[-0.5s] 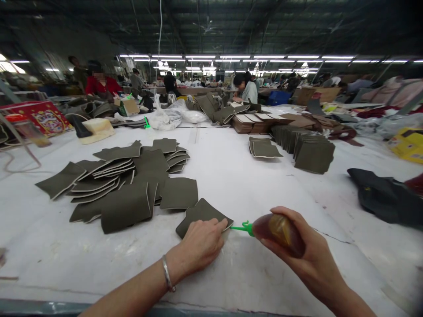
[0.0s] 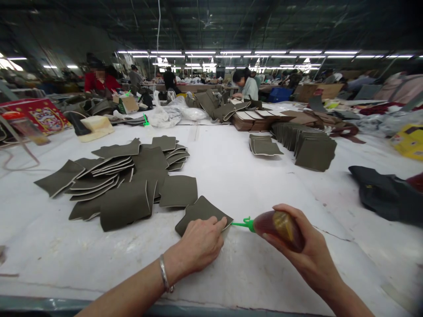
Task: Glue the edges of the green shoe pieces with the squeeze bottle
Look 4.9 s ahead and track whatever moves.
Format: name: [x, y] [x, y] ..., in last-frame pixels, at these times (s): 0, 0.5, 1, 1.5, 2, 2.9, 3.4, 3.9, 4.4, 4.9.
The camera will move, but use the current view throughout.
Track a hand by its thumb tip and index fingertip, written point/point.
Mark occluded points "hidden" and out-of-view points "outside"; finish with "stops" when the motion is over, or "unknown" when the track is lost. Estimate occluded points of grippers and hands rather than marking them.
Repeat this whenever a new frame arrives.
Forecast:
glue squeeze bottle with green nozzle: [276, 228] [274, 239] [269, 254] [269, 257] [274, 252] [280, 247] [280, 231] [280, 242] [280, 238] [271, 261]
right hand: [266, 232]/[274, 212] [265, 240]/[272, 219] [262, 252]/[267, 229] [261, 257]/[266, 233] [267, 254]/[272, 232] [274, 247]/[281, 228] [272, 239]/[281, 220] [273, 240]/[281, 222] [272, 240]/[282, 224] [266, 259]/[272, 238]

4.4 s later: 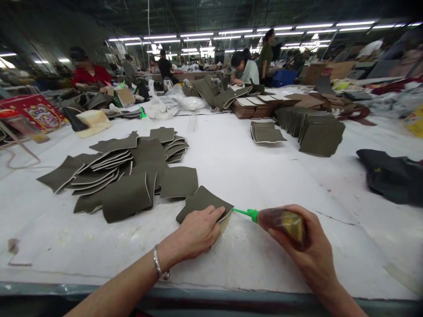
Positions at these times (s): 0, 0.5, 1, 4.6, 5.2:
glue squeeze bottle with green nozzle: [282, 225] [273, 246] [295, 236] [327, 230] [312, 225]
olive green shoe piece: [204, 210] [205, 212] [207, 218] [275, 150] [275, 150]
olive green shoe piece: [179, 182] [179, 182] [179, 182] [201, 227] [188, 214]
left hand: [217, 222]/[226, 211] [218, 225]/[225, 209] [213, 213]/[218, 204] [212, 223]/[215, 210] [207, 233]/[208, 218]
right hand: [274, 226]/[285, 211] [268, 245]/[274, 224] [302, 226]/[290, 216] [337, 222]/[312, 208] [319, 219]/[303, 200]

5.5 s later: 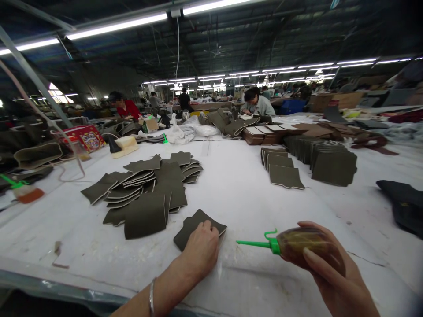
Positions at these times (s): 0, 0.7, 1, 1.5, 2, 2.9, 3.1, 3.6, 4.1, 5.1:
glue squeeze bottle with green nozzle: [307, 249] [259, 237] [260, 238] [263, 240] [261, 252] [252, 266] [252, 270] [258, 263] [265, 255] [265, 253]
left hand: [213, 243]/[216, 243] [214, 239]/[222, 237] [214, 242]/[221, 236] [214, 244]/[222, 234] stops
right hand: [304, 244]/[302, 224] [250, 240]/[256, 220] [250, 240]/[256, 221] [253, 239]/[260, 222] [253, 247]/[261, 230] [246, 264]/[251, 242] [246, 266]/[252, 243] [250, 266]/[256, 244] [256, 258]/[263, 239] [258, 252]/[265, 234]

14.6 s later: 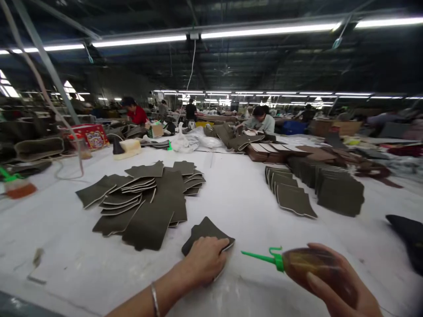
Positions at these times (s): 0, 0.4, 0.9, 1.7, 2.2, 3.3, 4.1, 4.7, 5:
glue squeeze bottle with green nozzle: hidden [276, 257] [270, 251] [273, 251] [270, 266] [273, 271] [277, 260] stops

